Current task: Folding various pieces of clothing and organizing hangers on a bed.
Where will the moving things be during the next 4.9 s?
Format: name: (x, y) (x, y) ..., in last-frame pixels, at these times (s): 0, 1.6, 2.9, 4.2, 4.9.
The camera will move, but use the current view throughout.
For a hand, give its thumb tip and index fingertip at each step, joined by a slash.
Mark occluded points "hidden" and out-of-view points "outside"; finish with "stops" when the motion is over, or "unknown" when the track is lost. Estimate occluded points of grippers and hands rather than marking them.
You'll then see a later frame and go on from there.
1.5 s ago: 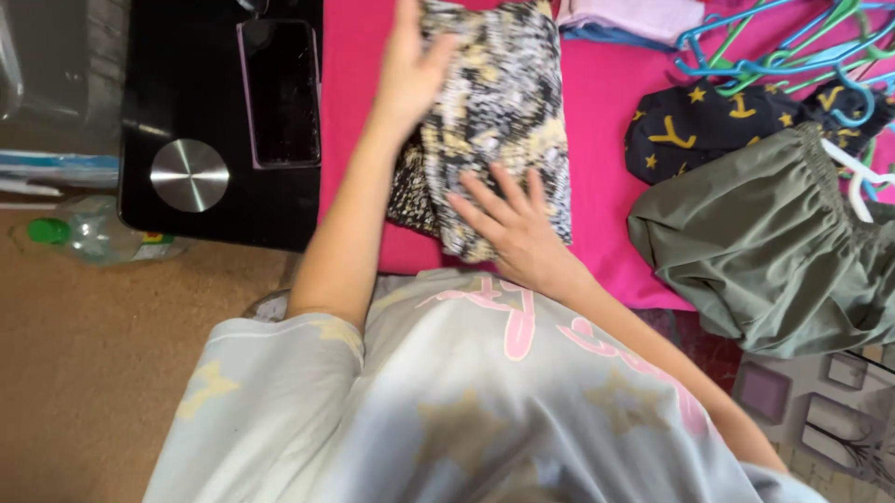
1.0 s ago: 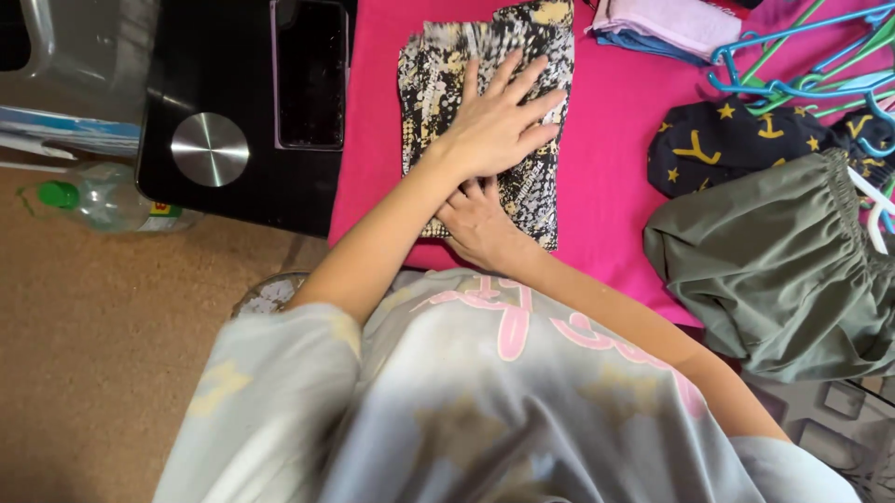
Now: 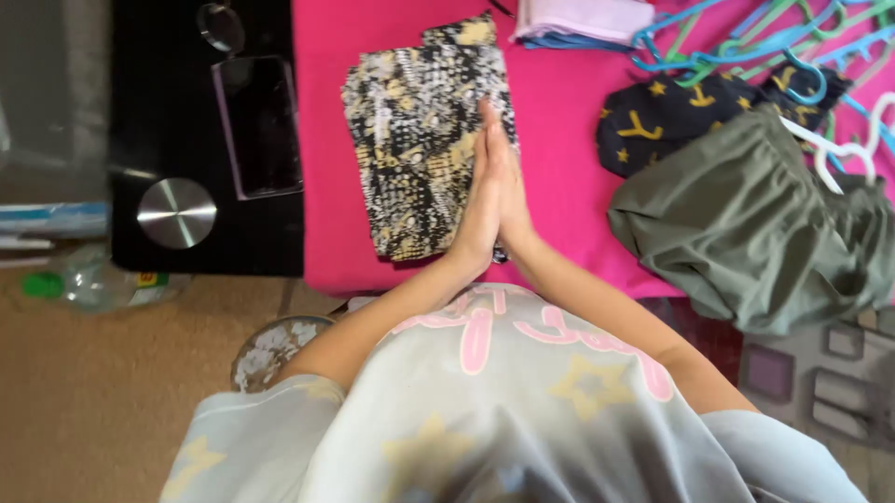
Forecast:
olive green shorts: (755, 224) (755, 224) (724, 258) (710, 263) (721, 193)
white plastic hanger: (839, 151) (839, 151) (835, 141) outside outside
left hand: (494, 152)/(486, 122) (771, 139)/(778, 179) (826, 213)/(817, 185) (789, 215)/(761, 207) (620, 171)/(617, 145)
right hand: (492, 140)/(493, 103) (810, 199)/(873, 152) (879, 182)/(866, 165) outside outside

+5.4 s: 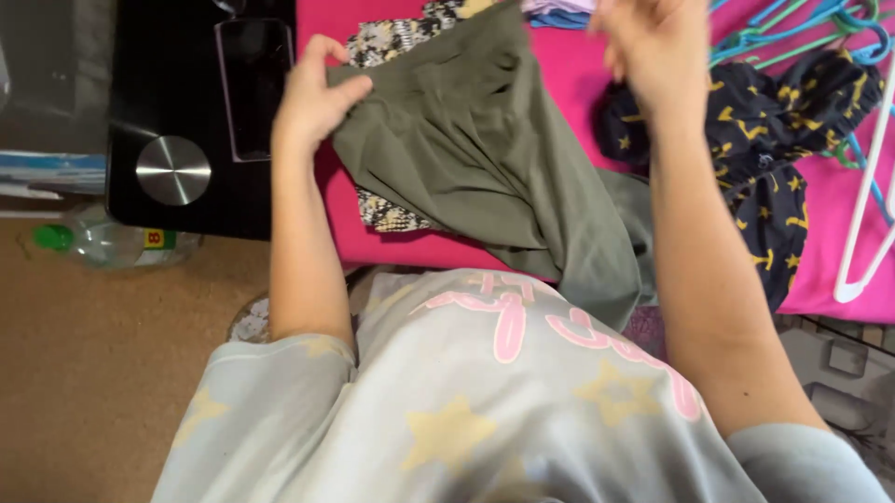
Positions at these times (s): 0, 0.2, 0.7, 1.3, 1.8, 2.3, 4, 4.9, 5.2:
olive green shorts: (482, 154) (466, 152) (480, 135) (555, 134) (569, 171) (735, 289) (504, 84) (526, 133) (515, 139)
left hand: (366, 68)/(343, 55) (363, 95)/(342, 65) (357, 82)/(342, 75) outside (476, 46)/(478, 42) (694, 263)/(696, 261) (392, 72)/(373, 24) (483, 96)/(483, 38) (562, 139)/(577, 91)
right hand: (613, 8)/(609, 21) (538, 48)/(538, 52) (619, 28)/(612, 23) (721, 51)/(749, 32) (673, 166)/(693, 149) outside outside (634, 79)/(682, 34) (647, 98)/(704, 39)

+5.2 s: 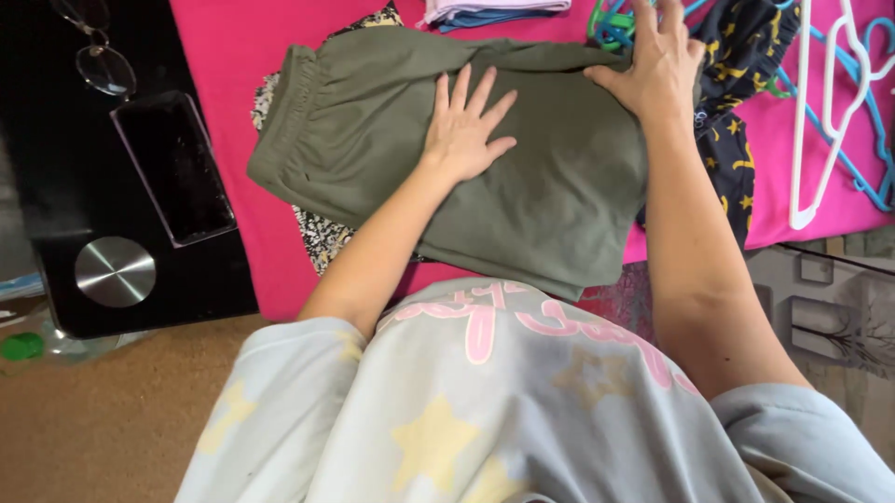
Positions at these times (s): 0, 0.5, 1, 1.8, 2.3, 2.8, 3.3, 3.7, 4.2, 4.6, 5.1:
olive green shorts: (468, 161) (460, 150) (449, 170) (422, 159) (397, 139) (379, 140) (357, 148) (372, 124) (367, 146) (358, 150) (335, 151)
left hand: (516, 142)/(520, 91) (531, 92)/(529, 74) (481, 133)/(481, 115) (411, 105)/(450, 97) (357, 129)/(329, 83) (350, 145)/(316, 97) (413, 194)/(441, 177) (288, 128)/(313, 97) (294, 145)/(282, 119) (358, 117)/(335, 71) (463, 147)/(440, 94)
right hand: (592, 80)/(636, 9) (619, 89)/(630, 62) (608, 247)/(601, 235) (522, 172)/(538, 115) (480, 178)/(489, 128) (451, 153)/(453, 105) (432, 158)/(430, 83) (439, 225)/(462, 138) (439, 253)/(422, 208) (367, 144)/(355, 85) (452, 218)/(443, 163)

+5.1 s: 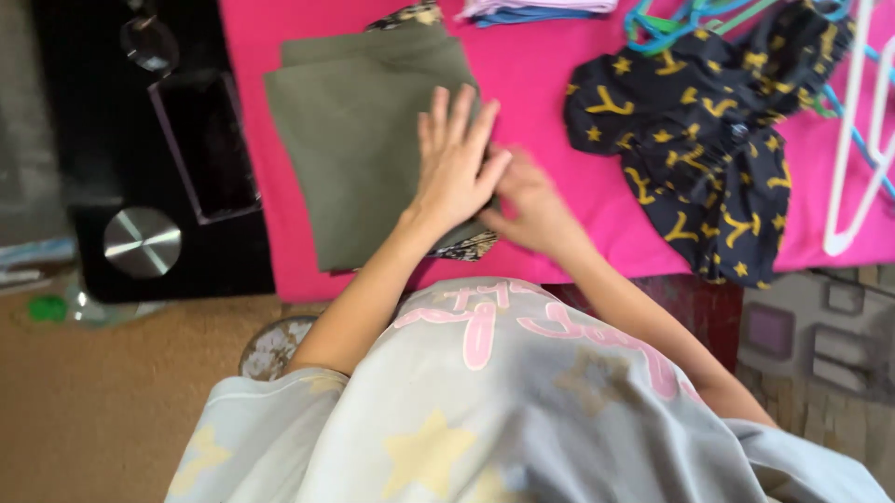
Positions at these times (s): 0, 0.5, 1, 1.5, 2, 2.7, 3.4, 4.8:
navy shorts with yellow print: (706, 133) (709, 140) (700, 141) (685, 154) (695, 154) (682, 194) (663, 178) (498, 141)
light blue plastic hanger: (860, 133) (860, 133) (883, 150) (887, 145) outside (838, 75) (812, 50) (812, 50)
left hand: (502, 149)/(484, 94) (637, 190)/(668, 99) (642, 182)/(661, 104) (704, 83)/(714, 66) (685, 60)/(672, 52) (674, 202)/(655, 164) (557, 125)/(550, 119) (510, 119)/(463, 141)
right hand: (483, 219)/(480, 163) (703, 146)/(733, 107) (763, 155)/(772, 143) (753, 171)/(768, 175) outside (748, 151)/(755, 133) (723, 123)/(722, 85) (564, 257)/(550, 235)

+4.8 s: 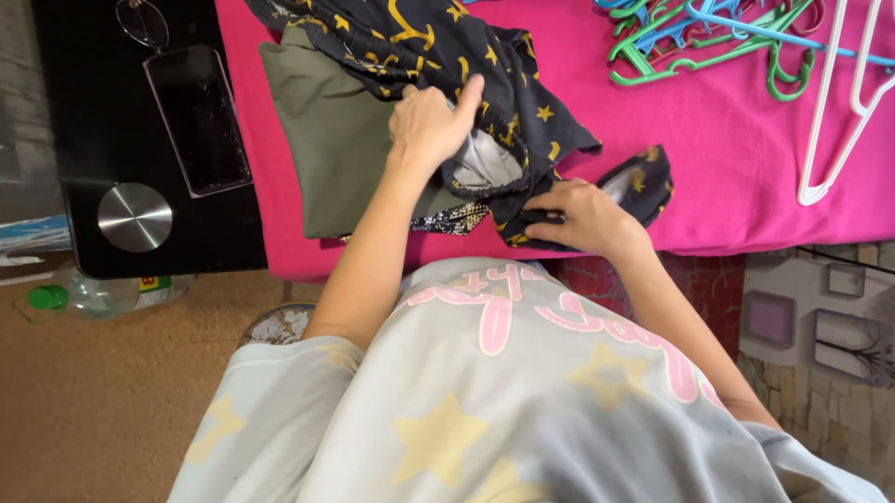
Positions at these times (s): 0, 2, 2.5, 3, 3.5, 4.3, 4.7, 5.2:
navy shorts with yellow print: (475, 112) (565, 27) (487, 132) (489, 131) (472, 140) (493, 130) (475, 135) (477, 126)
left hand: (485, 86)/(443, 114) outside (347, 179)/(311, 135) (366, 82)/(316, 59) (358, 135)/(365, 112) (371, 126)/(346, 91) (333, 113)/(332, 78) (494, 127)/(496, 91)
right hand: (543, 226)/(530, 205) (880, 72)/outside (621, 218)/(624, 203) (624, 107)/(643, 88) (624, 22)/(634, 18) (653, 8)/outside (593, 64)/(589, 19) (658, 51)/(662, 29)

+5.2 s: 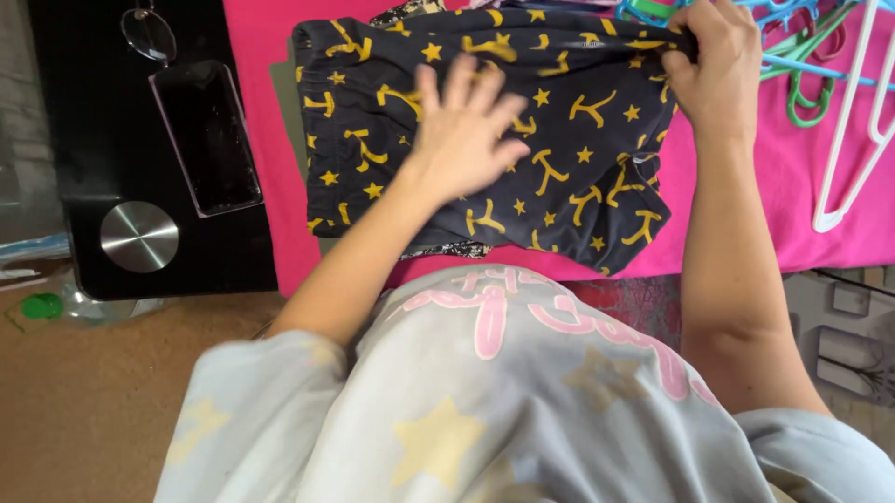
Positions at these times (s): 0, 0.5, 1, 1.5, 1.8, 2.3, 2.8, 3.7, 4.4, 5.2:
navy shorts with yellow print: (489, 140) (471, 142) (472, 136) (383, 132) (396, 128) (386, 125) stops
white plastic hanger: (860, 112) (860, 112) (860, 112) (860, 112) (860, 112) (860, 112) (860, 112) outside outside outside
light blue plastic hanger: (825, 63) (825, 63) (825, 63) (825, 63) (825, 63) (825, 63) (825, 63) outside outside outside
left hand: (509, 143)/(512, 107) (487, 99)/(465, 105) (545, 168)/(543, 96) (329, 113)/(317, 77) (334, 136)/(304, 110) (360, 130)/(308, 53) (493, 131)/(486, 75) (798, 50)/(820, 19) (785, 95)/(816, 81) (768, 39)/(799, 5)
right hand: (678, 69)/(684, 48) (619, 206)/(625, 177) (615, 146)/(636, 128) (450, 132)/(438, 82) (448, 152)/(462, 86) (438, 131)/(438, 53) (493, 170)/(494, 112) (850, 158)/(866, 148) outside outside

